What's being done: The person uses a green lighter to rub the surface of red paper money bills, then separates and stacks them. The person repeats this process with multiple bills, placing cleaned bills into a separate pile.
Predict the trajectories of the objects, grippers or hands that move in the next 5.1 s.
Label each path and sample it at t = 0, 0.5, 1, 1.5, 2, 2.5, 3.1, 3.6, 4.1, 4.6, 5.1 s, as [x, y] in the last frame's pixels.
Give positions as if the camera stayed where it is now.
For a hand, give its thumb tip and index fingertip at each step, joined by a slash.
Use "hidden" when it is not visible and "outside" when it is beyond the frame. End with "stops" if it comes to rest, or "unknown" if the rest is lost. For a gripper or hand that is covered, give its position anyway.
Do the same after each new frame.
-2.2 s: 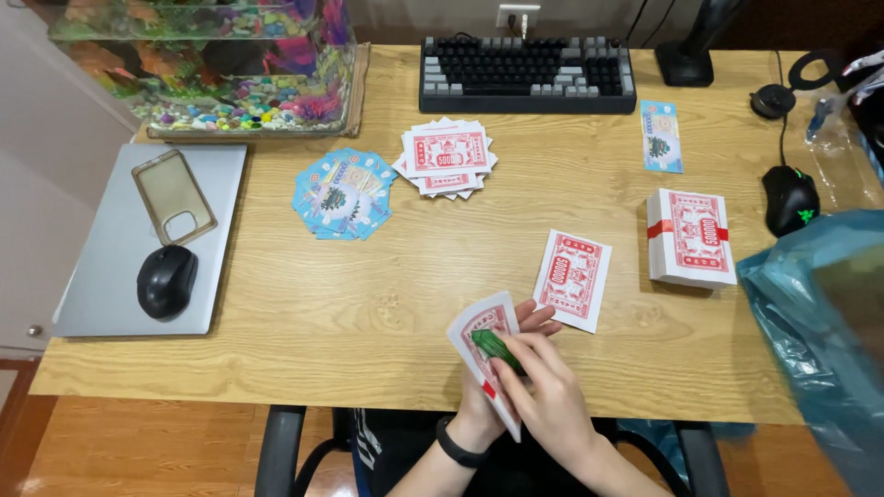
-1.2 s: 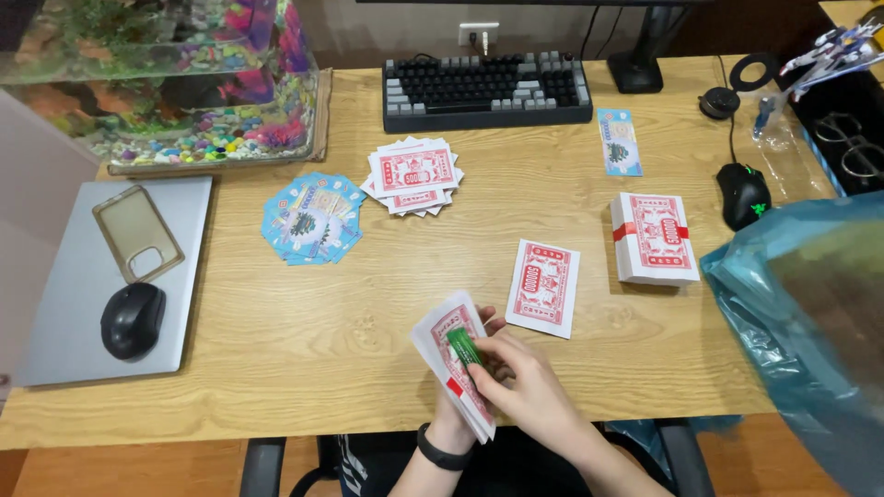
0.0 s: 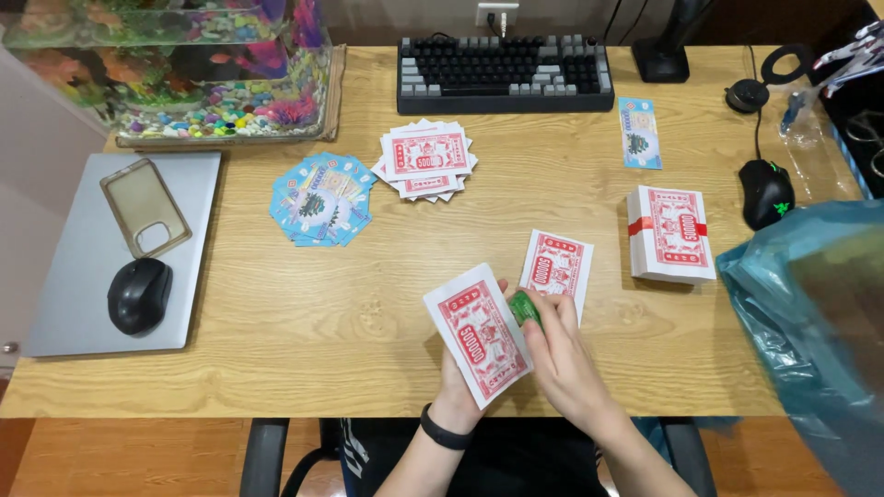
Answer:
green lighter: [524, 309] [476, 352] [485, 331] [453, 361] [478, 331] [487, 319] [488, 373] [491, 334] [500, 383] [476, 339] [506, 378]
thick stack of red paper bills: [479, 335] [469, 328] [468, 333] [456, 340] [472, 329] [487, 322] [494, 333] [485, 323] [495, 324] [502, 321] [506, 339]
left hand: [466, 310]/[502, 287] [440, 304]/[471, 265] [446, 305]/[509, 287] [453, 313]/[462, 270] [467, 305]/[469, 263] [480, 296]/[514, 274] [481, 311]/[524, 299] [459, 304]/[505, 299] [443, 299]/[488, 290] [413, 312]/[450, 304] [407, 322]/[444, 314]
right hand: [529, 325]/[524, 292] [492, 349]/[479, 343] [492, 343]/[479, 320] [474, 355]/[456, 346] [478, 349]/[478, 329] [487, 332]/[483, 310] [504, 374]/[485, 354] [487, 337]/[484, 327] [520, 385]/[493, 374] [483, 362]/[484, 338] [519, 384]/[500, 367]

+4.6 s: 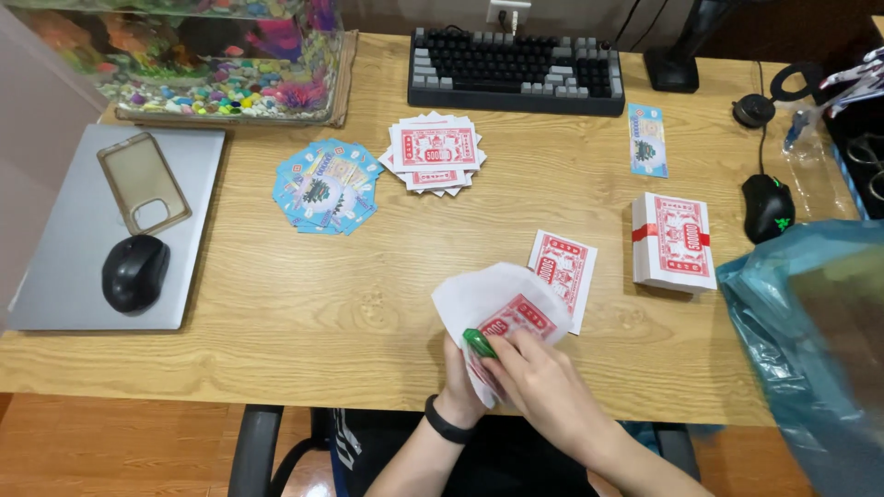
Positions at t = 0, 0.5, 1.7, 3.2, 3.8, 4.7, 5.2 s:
green lighter: [479, 342] [511, 385] [472, 331] [492, 353] [500, 337] [471, 324] [509, 340]
thick stack of red paper bills: [501, 324] [504, 343] [488, 339] [486, 342] [483, 337] [472, 341] [465, 327]
right hand: [486, 367]/[487, 342] [526, 392]/[506, 374] [472, 349]/[477, 333] [502, 351]/[493, 341] [492, 337]/[490, 323] [488, 348]/[480, 316] [517, 344]/[505, 332]

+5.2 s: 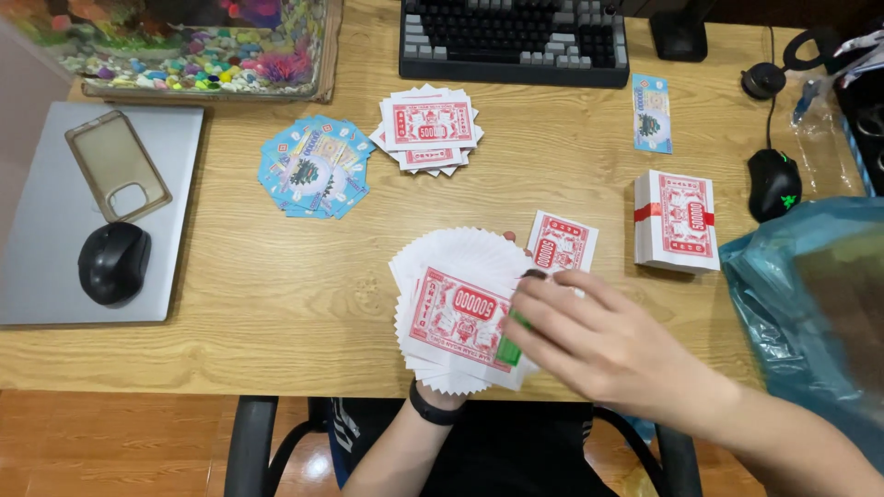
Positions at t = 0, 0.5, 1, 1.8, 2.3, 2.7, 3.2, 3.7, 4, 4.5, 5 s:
green lighter: [512, 340] [463, 312] [492, 304] [489, 303] [499, 293] [510, 293] [563, 313] [597, 313] stops
thick stack of red paper bills: [463, 312] [466, 315] [467, 308] [478, 301] [497, 283] [499, 290] [450, 271] [457, 270] [470, 268] stops
flat packet of red paper bills: [561, 248] [561, 248] [561, 248] [561, 248] [561, 248] [561, 248] [563, 264] [597, 272] stops
left hand: [403, 300]/[442, 285] [396, 305]/[435, 288] [396, 304]/[436, 286] [436, 279]/[488, 254] [425, 286]/[477, 258] [496, 300]/[487, 285] [442, 276]/[417, 261] [451, 278]/[419, 284] [471, 276]/[438, 282] [472, 280]/[443, 278] [475, 280]/[452, 273]
right hand: [521, 342]/[507, 328] [487, 312]/[481, 304] [499, 320]/[493, 297] [483, 317]/[487, 297] [487, 304]/[502, 285] [500, 312]/[509, 290] [551, 326]/[560, 312] [558, 294]/[554, 263] [520, 276]/[528, 228] [513, 270]/[519, 236] [502, 267]/[497, 262]

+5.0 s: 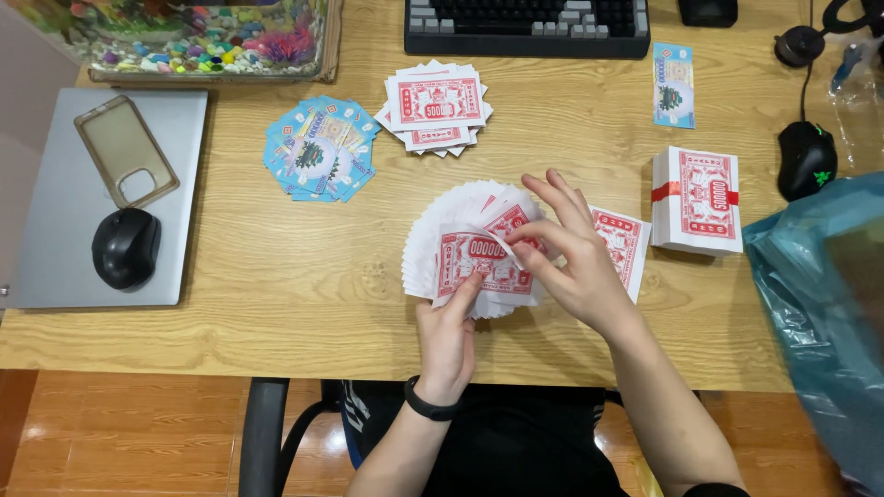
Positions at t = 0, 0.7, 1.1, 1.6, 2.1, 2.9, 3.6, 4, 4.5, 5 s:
thick stack of red paper bills: [474, 250] [478, 251] [474, 253] [495, 289] stops
thin bunch of red paper bills: hidden hidden [490, 274] [516, 287] [504, 252] [502, 168] [495, 172] [456, 150] [471, 166] [492, 72]
left hand: [486, 258]/[462, 252] [483, 266]/[459, 248] [484, 268]/[458, 270] [449, 317]/[413, 279] [477, 245]/[473, 229] [470, 177]/[471, 155] [469, 182]/[473, 170] [442, 167]/[437, 153] [441, 177]/[439, 179] [400, 188]/[409, 188]
right hand: [513, 244]/[509, 240] [506, 250]/[533, 179] [520, 266]/[518, 250] [538, 270]/[534, 254] [533, 254]/[547, 171] [505, 175]/[505, 149] [506, 180]/[496, 161] [492, 177]/[492, 163] [515, 179]/[514, 190] [519, 106]/[525, 114]

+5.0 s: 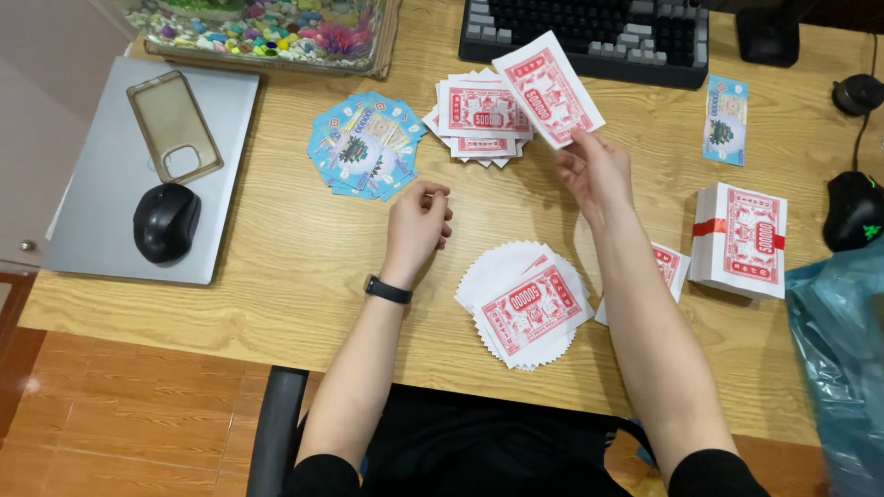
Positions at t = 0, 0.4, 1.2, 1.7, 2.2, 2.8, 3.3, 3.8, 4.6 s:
thin bunch of red paper bills: [548, 90] [532, 88] [485, 111] stops
left hand: [441, 195]/[449, 196] [440, 197]/[449, 197] [440, 198]/[450, 198] [440, 198]/[448, 199] [440, 199]/[448, 200] [440, 198]/[448, 199] [437, 199]/[448, 199] [550, 339]/[538, 341] [536, 349]/[530, 348]
right hand: [571, 126]/[575, 135] [559, 118]/[560, 124] [517, 126]/[521, 130] [527, 122]/[527, 132] [531, 120]/[529, 127] [514, 133]/[513, 125] [501, 135]/[506, 124] [569, 249]/[554, 237] [527, 265]/[516, 240]

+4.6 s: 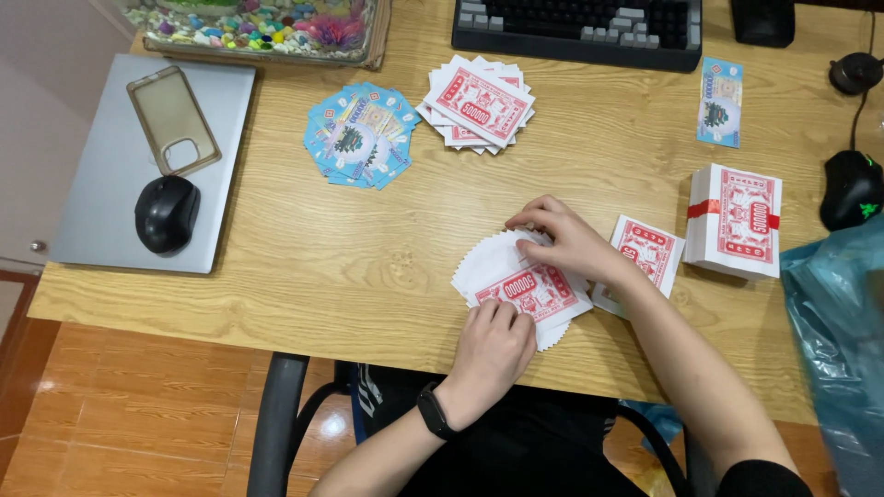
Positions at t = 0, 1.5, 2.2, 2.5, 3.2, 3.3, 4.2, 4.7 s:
thin bunch of red paper bills: hidden [542, 249] [524, 154] [523, 163] [498, 168] [497, 170] [469, 97] [472, 97]
left hand: [529, 329]/[524, 328] [522, 252]/[513, 211] [495, 162]/[492, 137] [491, 177]/[485, 140] [474, 162]/[479, 153] [469, 161]/[474, 148] [430, 154]/[438, 142] [437, 156]/[444, 145]
right hand: [520, 248]/[510, 223] [545, 241]/[520, 188] [528, 173]/[528, 157] [536, 175]/[530, 141] [526, 162]/[523, 150] [529, 152]/[531, 149] [506, 80]/[506, 87] [523, 77]/[520, 93]

